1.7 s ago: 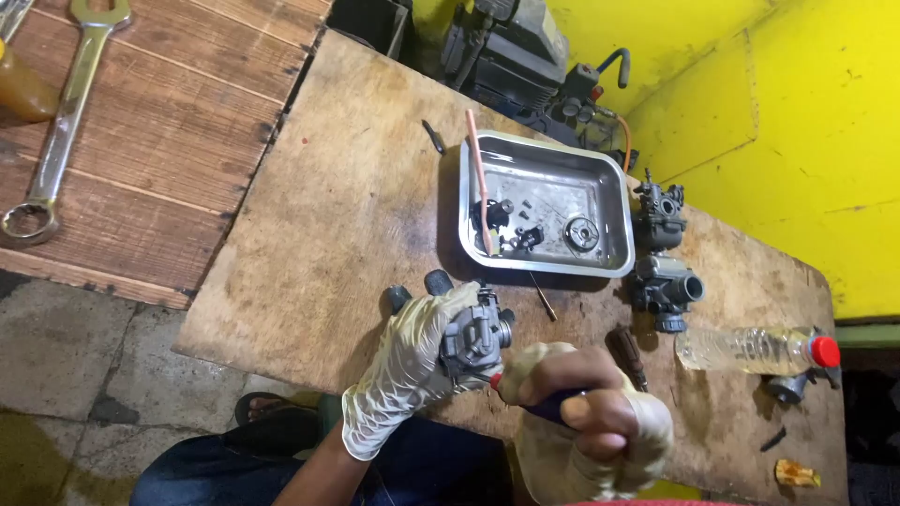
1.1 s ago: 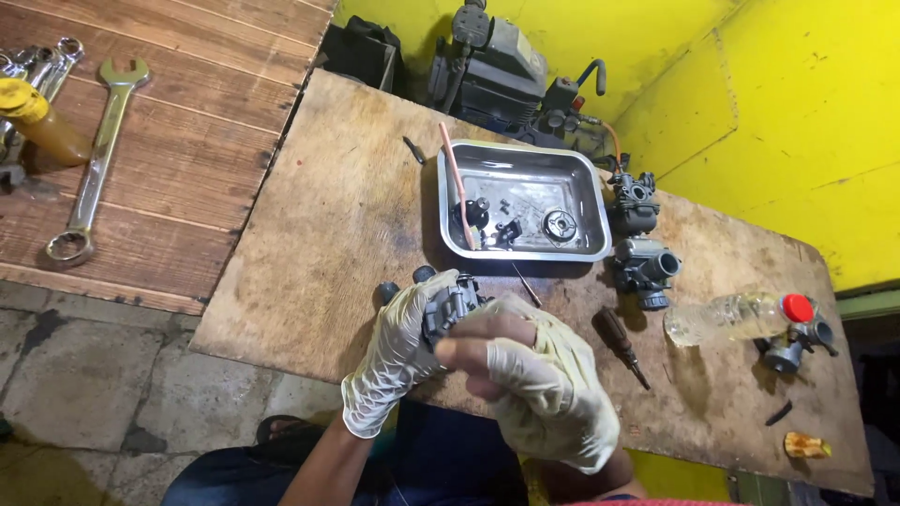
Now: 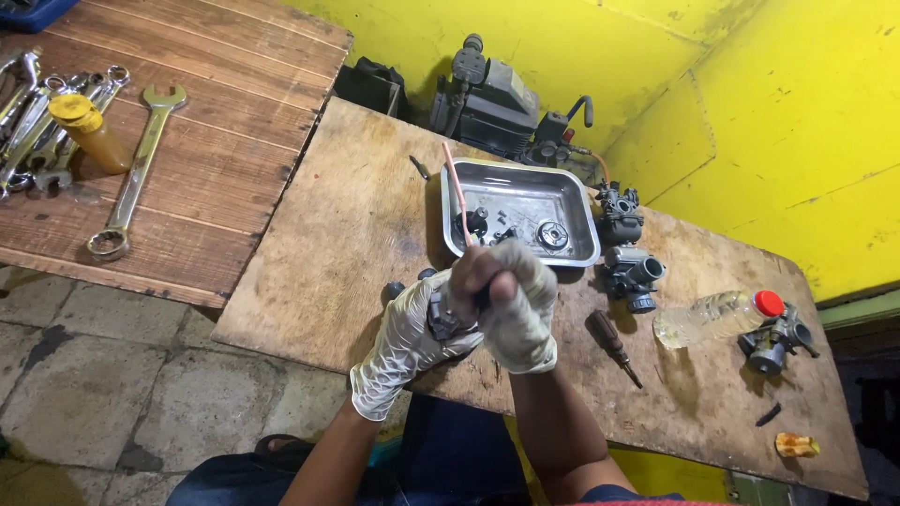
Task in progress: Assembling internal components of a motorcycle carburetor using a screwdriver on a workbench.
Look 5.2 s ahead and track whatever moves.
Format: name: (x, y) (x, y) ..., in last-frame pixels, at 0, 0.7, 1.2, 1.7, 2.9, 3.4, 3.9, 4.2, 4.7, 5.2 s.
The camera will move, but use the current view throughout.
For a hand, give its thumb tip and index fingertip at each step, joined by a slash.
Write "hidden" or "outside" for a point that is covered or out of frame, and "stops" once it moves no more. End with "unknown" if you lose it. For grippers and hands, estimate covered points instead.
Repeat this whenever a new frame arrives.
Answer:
grey metal carburetor: (446, 316) (456, 315) (468, 321) (471, 333) (472, 321) (471, 328) (464, 325) (450, 317) (436, 331) (441, 325)
blue and red screwdriver: (482, 298) (524, 316) (583, 290) (614, 290) (543, 282) (535, 285) (485, 261) (468, 237) (455, 219) (443, 201)
left hand: (474, 334)/(453, 265) (478, 337)/(451, 271) (488, 339)/(468, 274) (489, 355)/(471, 287) (485, 348)/(458, 262) (489, 353)/(462, 266) (484, 347)/(465, 296) (480, 320)/(464, 290) (443, 325)/(444, 299) (388, 293)/(435, 289)
right hand: (502, 284)/(470, 287) (579, 324)/(568, 300) (637, 299)/(625, 288) (664, 305)/(651, 297) (588, 292)/(570, 284) (574, 292)/(556, 280) (512, 250)/(469, 247) (486, 211)/(458, 231) (456, 193)/(454, 219) (425, 209)/(440, 183)

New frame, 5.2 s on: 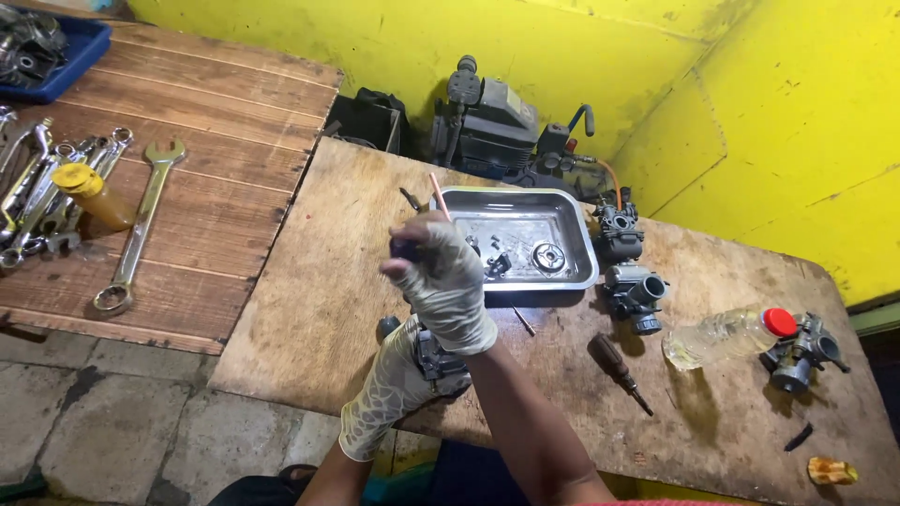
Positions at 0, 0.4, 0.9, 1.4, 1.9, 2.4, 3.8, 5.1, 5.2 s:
blue and red screwdriver: (405, 253) (414, 270) (412, 271) (412, 276) (412, 274) (413, 271) (424, 282) (420, 276) (427, 278)
left hand: (386, 328)/(431, 322) (423, 317)/(451, 322) (400, 323)/(437, 313) (402, 314)/(437, 310) (401, 310)/(432, 311) (403, 307)/(430, 314) (419, 305)/(428, 328) (452, 354)/(459, 337) (442, 310)/(436, 344)
right hand: (388, 263)/(401, 235) (388, 258)/(395, 223) (390, 252)/(389, 229) (388, 254)/(388, 227) (381, 264)/(386, 230) (398, 251)/(388, 215) (421, 248)/(410, 222) (411, 266)/(414, 226) (429, 258)/(427, 216)

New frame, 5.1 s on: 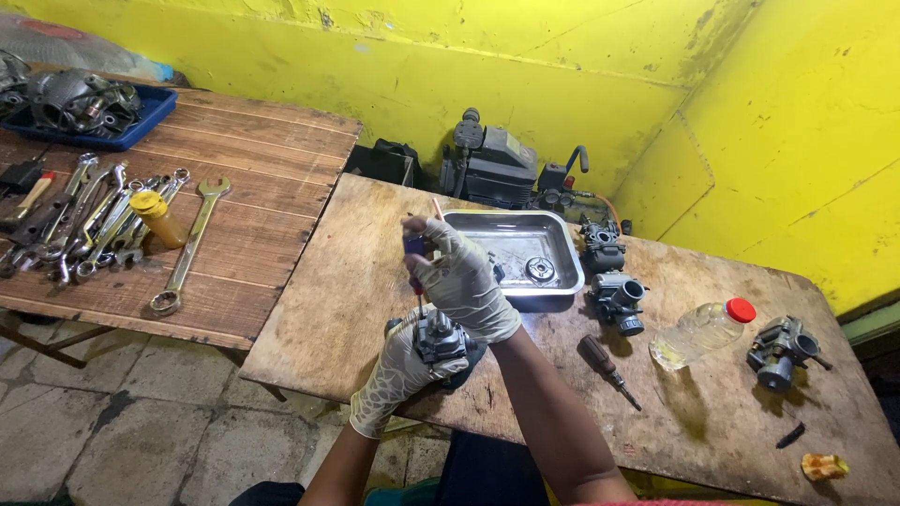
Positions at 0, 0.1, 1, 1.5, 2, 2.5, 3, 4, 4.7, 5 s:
grey metal carburetor: (442, 342) (442, 343) (442, 343) (442, 344) (441, 347) (441, 347) (427, 347) (427, 354) (435, 350) (436, 352)
blue and red screwdriver: (415, 263) (422, 266) (450, 300) (447, 300) (432, 305) (436, 311) (433, 306) (428, 298) (435, 313) (436, 318)
left hand: (446, 339)/(452, 325) (437, 300)/(432, 329) (458, 360)/(443, 316) (461, 361)/(445, 318) (459, 361)/(446, 328) (460, 355)/(443, 319) (449, 346)/(432, 314) (443, 360)/(427, 330) (457, 353)/(440, 323) (449, 353)/(437, 316)
right hand: (408, 256)/(409, 221) (423, 251)/(420, 215) (449, 291)/(457, 249) (446, 288)/(453, 249) (427, 301)/(419, 264) (427, 279)/(420, 276) (440, 280)/(420, 300) (412, 300)/(420, 281) (436, 298)/(425, 291) (426, 301)/(427, 286)

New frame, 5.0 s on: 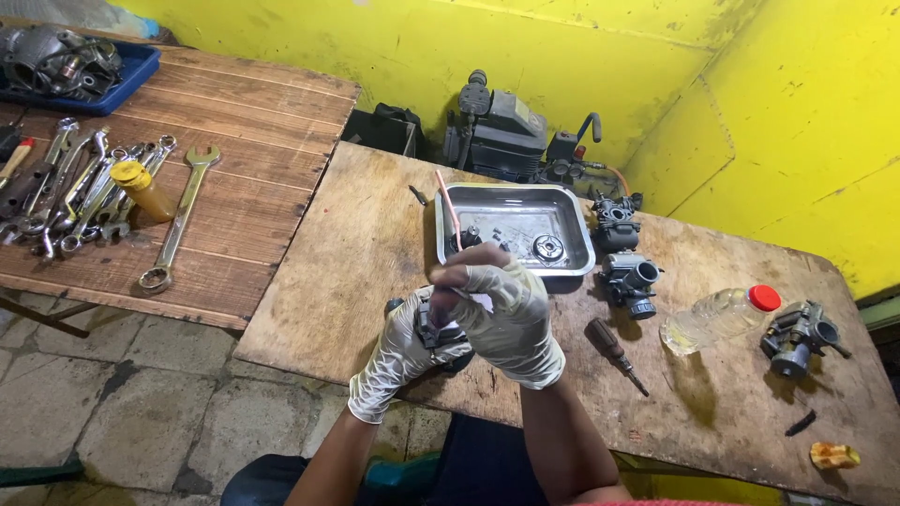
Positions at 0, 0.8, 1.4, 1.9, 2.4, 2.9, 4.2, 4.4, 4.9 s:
left hand: (452, 334)/(439, 295) (463, 341)/(447, 305) (462, 341)/(448, 314) (462, 335)/(446, 310) (420, 304)/(462, 294) (461, 337)/(443, 308) stops
right hand: (428, 289)/(430, 272) (422, 308)/(421, 280) (427, 288)/(425, 275) (424, 290)/(430, 268) (422, 295)/(424, 272) (420, 293)/(423, 271) (417, 295)/(426, 266) (436, 280)/(434, 250) (440, 282)/(445, 263)

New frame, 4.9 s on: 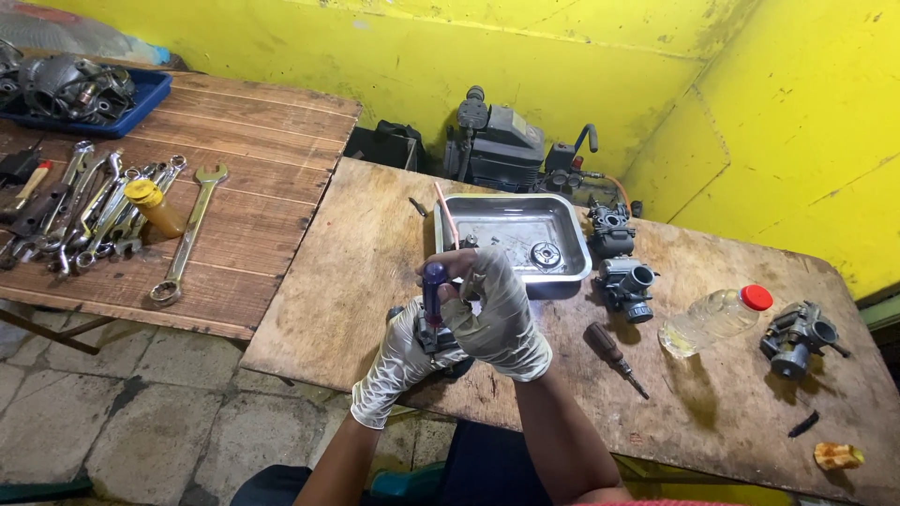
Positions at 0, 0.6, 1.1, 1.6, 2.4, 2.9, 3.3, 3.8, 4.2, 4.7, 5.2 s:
blue and red screwdriver: (433, 298) (432, 295) (433, 301) (441, 300) (485, 281) (479, 276) (475, 275) stops
left hand: (461, 336)/(441, 306) (473, 347)/(442, 316) (463, 343)/(440, 319) (460, 340)/(440, 303) (440, 296)/(437, 311) (442, 290)/(422, 315) (442, 290)/(422, 318) (437, 297)/(433, 311) (442, 296)/(428, 316) (445, 313)/(445, 307) (448, 307)/(435, 309)
right hand: (437, 285)/(441, 266) (415, 298)/(428, 268) (423, 295)/(416, 267) (435, 281)/(431, 263) (491, 259)/(491, 239) (477, 253)/(488, 230) (463, 267)/(467, 237) (463, 263)/(469, 242) (467, 255)/(463, 235) (467, 258)/(464, 246) (463, 262)/(465, 243)

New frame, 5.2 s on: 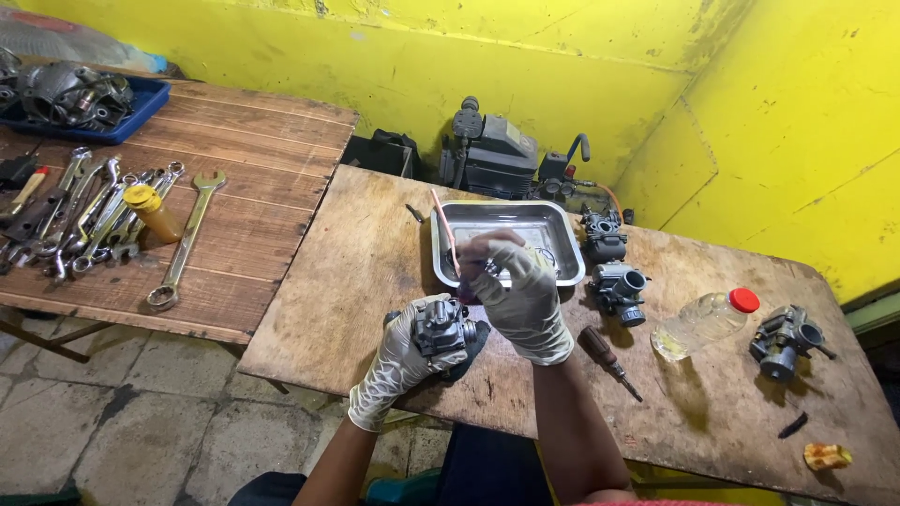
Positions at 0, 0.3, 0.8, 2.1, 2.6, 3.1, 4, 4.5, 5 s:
blue and red screwdriver: (470, 281) (467, 282) (466, 278) (480, 275) (465, 281) (460, 283) (510, 300) (475, 310) (474, 309)
left hand: (446, 310)/(433, 313) (429, 309)/(447, 305) (440, 296)/(423, 320) (441, 292)/(422, 321) (464, 348)/(448, 312) (464, 349)/(451, 307) (430, 291)/(433, 324) (424, 291)/(446, 311) (421, 291)/(459, 300)
right hand: (462, 265)/(464, 245) (461, 259)/(463, 248) (454, 266)/(460, 240) (489, 252)/(475, 238) (426, 344)/(431, 290) (433, 342)/(434, 300) (580, 303)/(551, 304) (523, 308)/(491, 309) (515, 301)/(487, 304)

